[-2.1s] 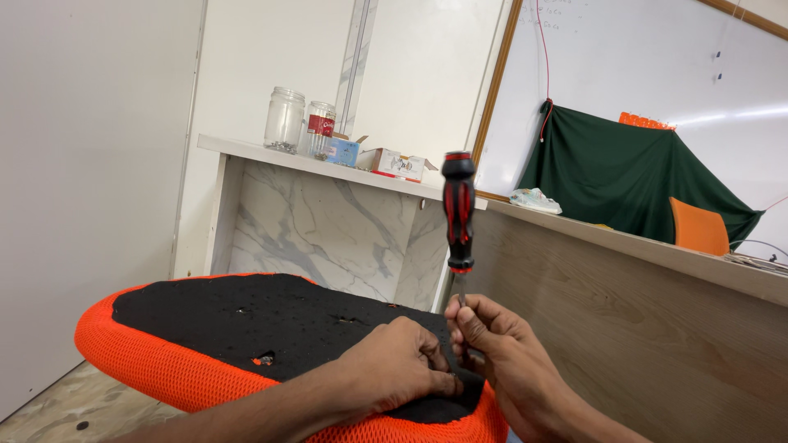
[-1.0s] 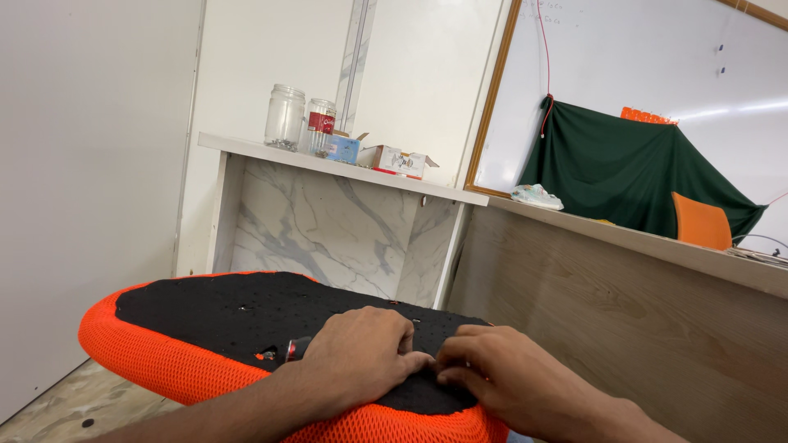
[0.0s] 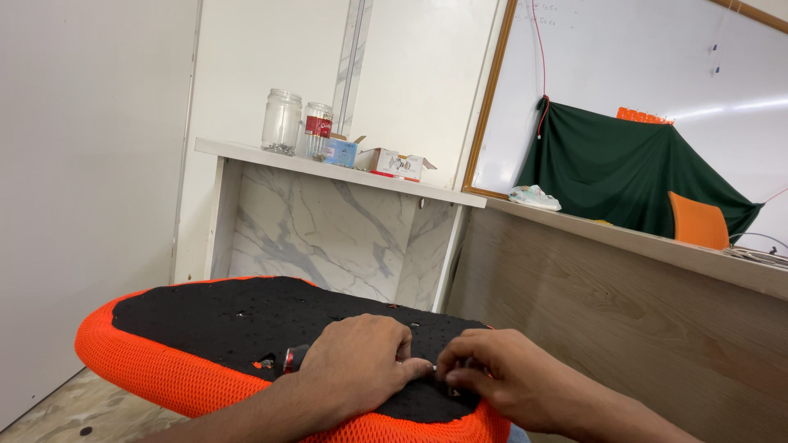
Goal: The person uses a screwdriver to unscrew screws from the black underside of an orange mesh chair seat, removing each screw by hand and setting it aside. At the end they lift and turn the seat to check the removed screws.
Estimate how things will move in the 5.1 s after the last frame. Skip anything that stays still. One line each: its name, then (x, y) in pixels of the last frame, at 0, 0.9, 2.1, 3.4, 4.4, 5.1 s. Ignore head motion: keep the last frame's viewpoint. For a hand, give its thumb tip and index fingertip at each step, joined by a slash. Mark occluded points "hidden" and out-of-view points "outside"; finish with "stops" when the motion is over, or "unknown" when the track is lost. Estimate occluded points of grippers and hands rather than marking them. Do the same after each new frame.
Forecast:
left hand: (422, 372)/(391, 374) (423, 373)/(391, 377) (424, 372)/(390, 377) (389, 319)/(396, 318) (399, 338)/(397, 282) (381, 346)/(390, 279)
right hand: (458, 380)/(445, 379) (441, 376)/(432, 364) (441, 374)/(443, 374) (407, 324)/(410, 332) (404, 329)/(400, 328) (392, 320)/(388, 324)

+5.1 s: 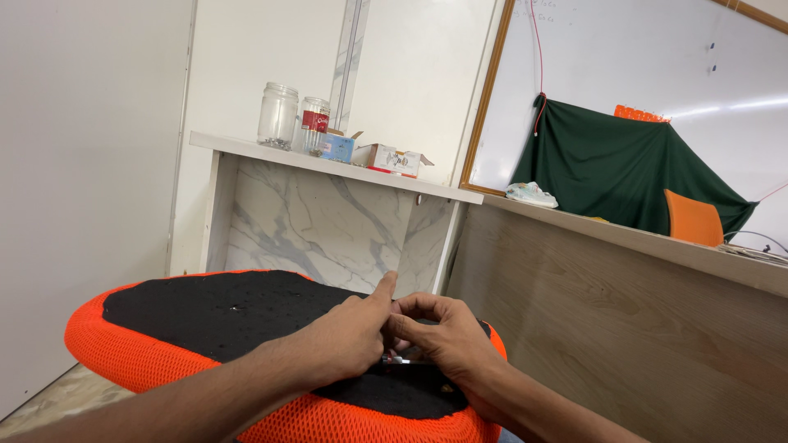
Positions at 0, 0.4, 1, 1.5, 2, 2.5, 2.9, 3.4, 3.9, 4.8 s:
small metal screw: hidden (399, 326) (439, 353) (438, 370) (438, 368) (438, 371) hidden hidden hidden hidden
left hand: (374, 340)/(384, 274) (380, 336)/(384, 283) (386, 334)/(388, 332) stops
right hand: (385, 314)/(381, 318) (400, 303)/(397, 307) (442, 360)/(428, 352) (438, 378)/(427, 374) (427, 384)/(449, 383) (445, 367)/(427, 370) (434, 372)/(448, 377) (428, 380)/(457, 385) (440, 369)/(423, 373) (425, 365)/(448, 383)

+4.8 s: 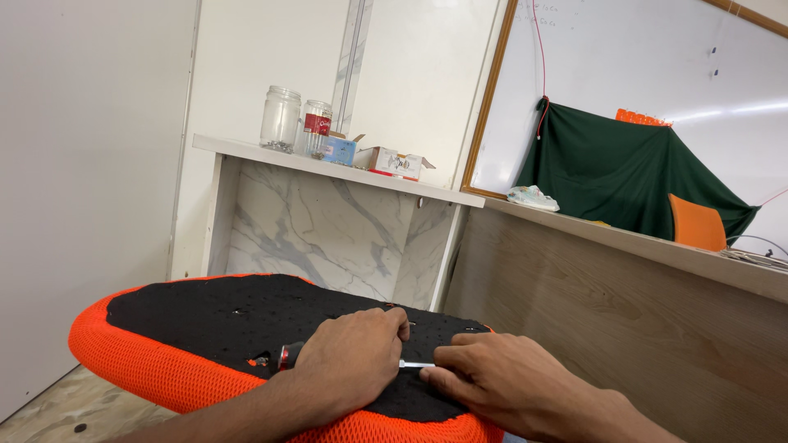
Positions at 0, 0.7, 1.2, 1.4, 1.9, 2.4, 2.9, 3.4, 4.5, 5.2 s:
black and red screwdriver: (404, 364) (404, 364) (404, 364) (404, 364) (404, 364) (404, 364) (404, 364) (386, 364) (479, 266) (477, 264)
left hand: (393, 341)/(394, 340) (393, 341)/(393, 341) (393, 343)/(393, 341) (394, 343)/(393, 341) (393, 342)/(394, 340) (393, 341)/(395, 339) (398, 337)/(394, 339) (382, 298)/(383, 309) (390, 329)/(398, 341) (413, 352)/(418, 362)
right hand: (433, 372)/(455, 391) (446, 386)/(435, 377) (430, 383)/(455, 391) (428, 381)/(458, 394) (429, 379)/(428, 383) (435, 383)/(434, 387) (432, 383)/(466, 385) (398, 377)/(390, 368) (473, 283)/(459, 291) (471, 287)/(457, 296)

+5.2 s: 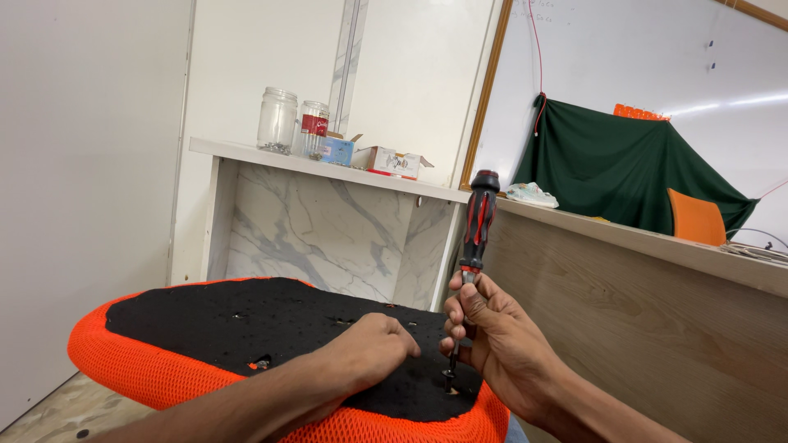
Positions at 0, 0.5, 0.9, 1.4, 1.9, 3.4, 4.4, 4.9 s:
black and red screwdriver: (472, 258) (480, 255) (467, 256) (461, 257) (471, 261) (481, 266) (466, 265) (440, 262)
left hand: (410, 347)/(416, 357) (428, 367)/(423, 365) (457, 368)/(445, 366) (460, 367)/(452, 365) (456, 368)/(449, 362) (456, 369)/(451, 371) (456, 376)/(450, 378) (454, 376)/(448, 373)
right hand: (466, 282)/(452, 291) (474, 283)/(455, 288) (462, 291)/(440, 297) (444, 302)/(450, 308) (453, 301)/(454, 310) (459, 298)/(451, 320) (461, 307)/(444, 322) (441, 310)/(426, 324)

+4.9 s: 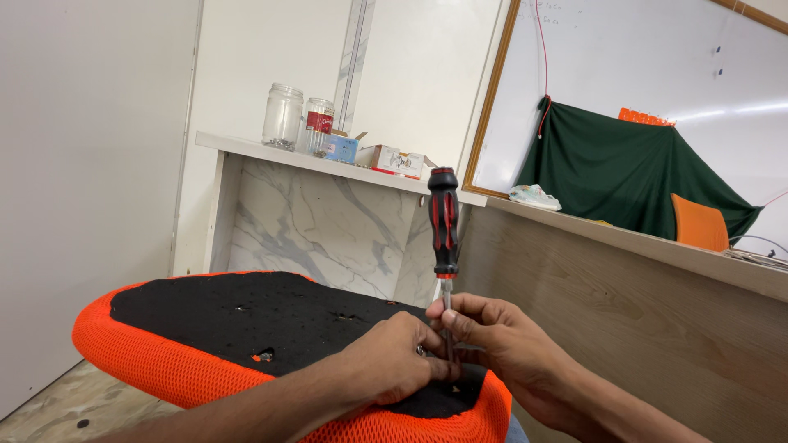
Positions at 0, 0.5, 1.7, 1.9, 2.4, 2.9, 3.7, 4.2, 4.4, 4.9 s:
black and red screwdriver: (446, 263) (486, 272) (454, 266) (454, 267) (460, 271) (469, 272) (484, 275) (491, 276) (489, 277) (479, 272)
left hand: (458, 377)/(452, 374) (457, 379)/(453, 375) (457, 376)/(456, 374) (456, 376)/(447, 376) (459, 377)/(446, 378) (458, 376)/(449, 373) (459, 363)/(452, 362) (449, 349)/(443, 374) (437, 327)/(440, 351) (463, 368)/(454, 361)
right hand: (446, 311)/(431, 324) (474, 317)/(452, 327) (449, 314)/(439, 326) (440, 315)/(450, 325) (455, 318)/(449, 327) (462, 311)/(444, 323) (471, 307)/(454, 321) (472, 304)/(451, 311) (463, 308)/(452, 321) (453, 319)/(464, 328)

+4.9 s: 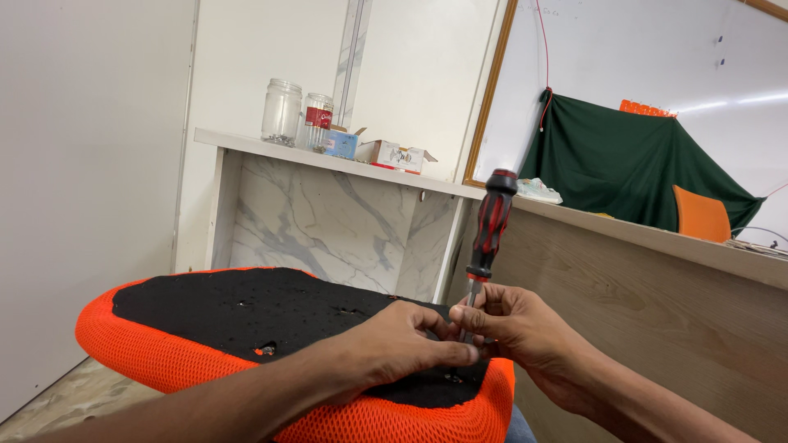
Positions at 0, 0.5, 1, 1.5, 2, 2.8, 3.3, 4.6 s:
black and red screwdriver: (480, 265) (454, 263) (462, 263) stops
left hand: (465, 359)/(456, 353) (466, 374)/(453, 364) (463, 378)/(446, 373) (465, 378)/(440, 369) (460, 375)/(442, 369) (460, 371)/(444, 371) stops
right hand: (455, 311)/(466, 320) (458, 310)/(444, 318) (456, 304)/(450, 316) (459, 304)/(454, 322) (465, 296)/(452, 320) (457, 312)/(452, 324) (463, 308)/(453, 318) (458, 310)/(448, 317)

